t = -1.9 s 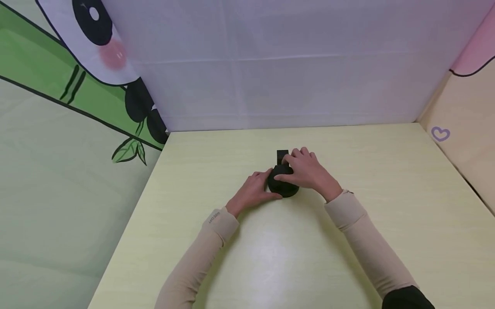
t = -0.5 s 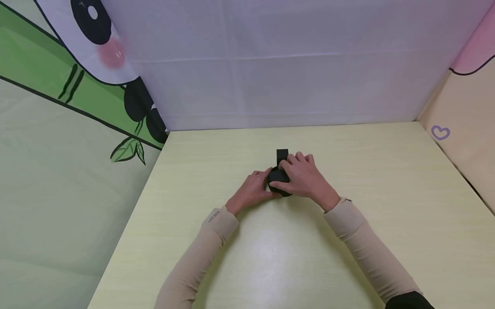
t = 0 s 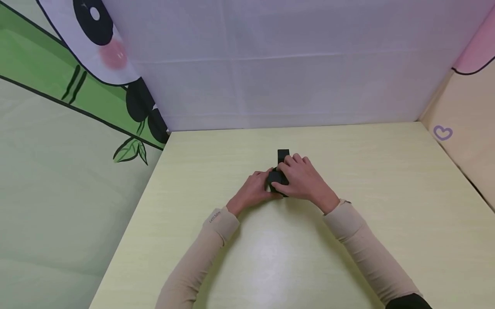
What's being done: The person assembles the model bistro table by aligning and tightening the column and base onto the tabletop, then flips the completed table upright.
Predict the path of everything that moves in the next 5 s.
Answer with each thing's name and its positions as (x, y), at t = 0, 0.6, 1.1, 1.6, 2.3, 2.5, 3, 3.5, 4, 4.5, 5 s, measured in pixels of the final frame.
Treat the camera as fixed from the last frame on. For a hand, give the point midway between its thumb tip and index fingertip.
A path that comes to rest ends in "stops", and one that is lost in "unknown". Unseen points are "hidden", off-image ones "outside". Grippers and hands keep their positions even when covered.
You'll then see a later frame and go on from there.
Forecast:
black model table leg: (275, 179) (272, 178) (271, 178) (272, 175) (272, 172) (272, 172) (277, 170) (280, 169) (282, 174) (283, 177) (281, 178)
right hand: (269, 178) (264, 177) (263, 175) (263, 173) (267, 171) (263, 168) (269, 168) (274, 168) (274, 173) (276, 177) (273, 179)

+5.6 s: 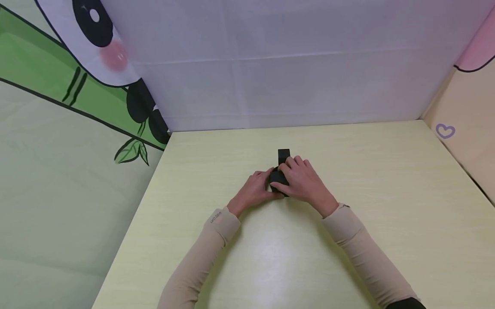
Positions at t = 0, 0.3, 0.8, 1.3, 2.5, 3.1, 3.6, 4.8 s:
black round model table: (285, 181) (285, 181) (284, 181) (285, 181) (286, 181) (286, 180) (287, 180) (299, 169)
black model table leg: (278, 179) (277, 178) (274, 178) (273, 178) (274, 179) (274, 178) (274, 168) hidden
left hand: (273, 181) (275, 183) (274, 182) (274, 184) (272, 186) (269, 187) (271, 182) (278, 168)
right hand: (271, 178) (272, 179) (270, 179) (265, 176) (307, 158) (293, 189) (291, 187) (304, 169)

